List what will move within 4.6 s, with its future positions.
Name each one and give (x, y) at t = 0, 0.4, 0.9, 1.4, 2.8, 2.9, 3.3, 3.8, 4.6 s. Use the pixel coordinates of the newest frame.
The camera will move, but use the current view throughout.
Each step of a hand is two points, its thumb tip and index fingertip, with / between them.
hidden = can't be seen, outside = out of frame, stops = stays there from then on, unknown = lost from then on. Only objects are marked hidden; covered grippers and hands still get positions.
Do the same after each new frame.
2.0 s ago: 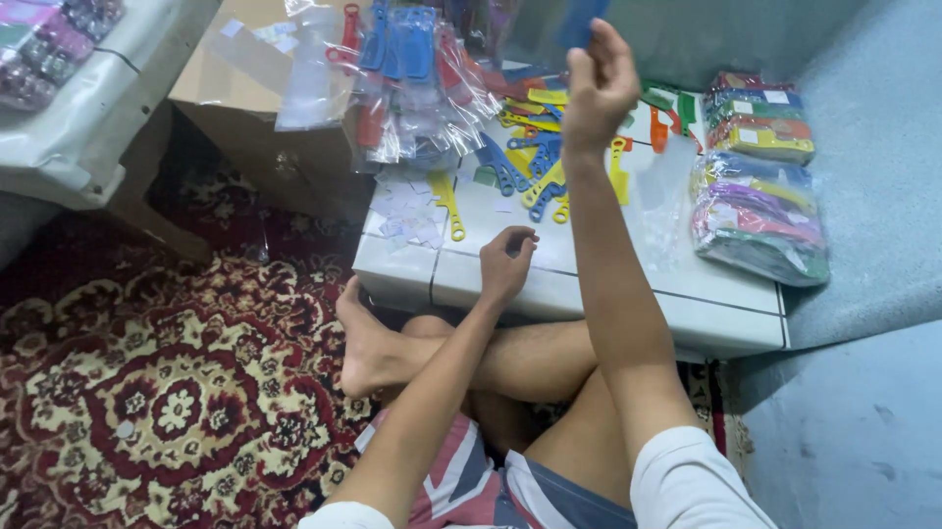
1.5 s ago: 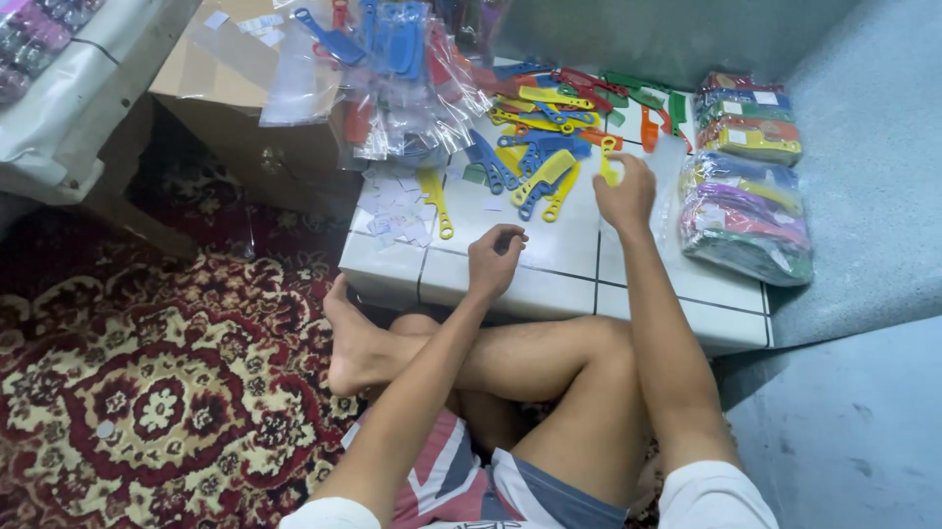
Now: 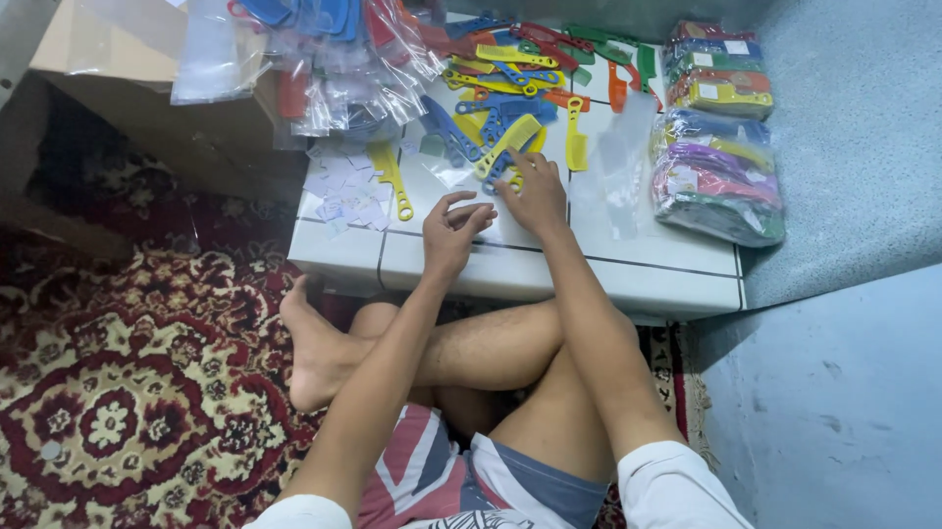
blue comb: hidden hidden (515, 174) (517, 173) (530, 197) (522, 216) (517, 235) (517, 240) hidden
pale yellow comb: (508, 144) (508, 144) (508, 161) (502, 176) (498, 184) stops
left hand: (489, 209)/(477, 195) (481, 205)/(471, 199) (478, 207)/(469, 194) (478, 206)/(474, 193) (473, 202)/(468, 191) (472, 200)/(467, 191) stops
right hand: (497, 183)/(509, 150) (502, 191)/(510, 175) (516, 186)/(524, 166) (532, 169)/(529, 156) (564, 134)/(550, 151) (518, 151)/(516, 166) (477, 195)/(487, 211) stops

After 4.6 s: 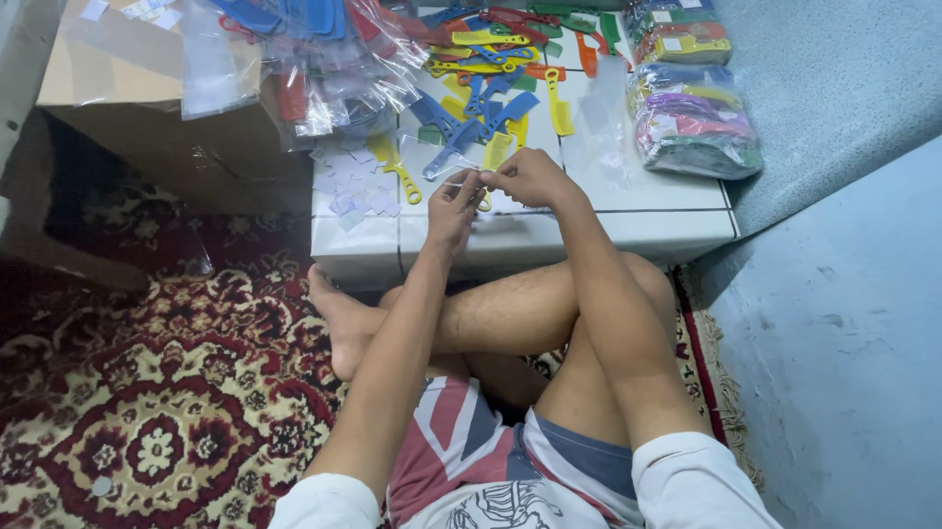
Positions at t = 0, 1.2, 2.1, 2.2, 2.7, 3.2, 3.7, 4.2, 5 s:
blue comb: hidden (488, 176) (491, 179) (497, 181) (484, 195) (484, 182) (466, 169) (481, 153) (510, 147)
clear plastic sleeve: (462, 182) (463, 184) (461, 188) (462, 191) (446, 183) (449, 183) (470, 188) (477, 188) (487, 186)
left hand: (475, 173)/(474, 170) (462, 173)/(469, 171) (473, 177)/(472, 172) (476, 181)/(474, 177) (453, 177)/(450, 174) (454, 175)/(450, 173) (482, 186)/(479, 189) (503, 201)/(480, 177) (500, 199)/(485, 179)
right hand: (483, 176)/(489, 188) (485, 182)/(492, 169) (482, 187)/(491, 181) (481, 190)/(490, 179) (520, 186)/(516, 175) (511, 199)/(506, 185) (494, 188)/(491, 163) (489, 178)/(493, 163) (495, 157)/(499, 149)

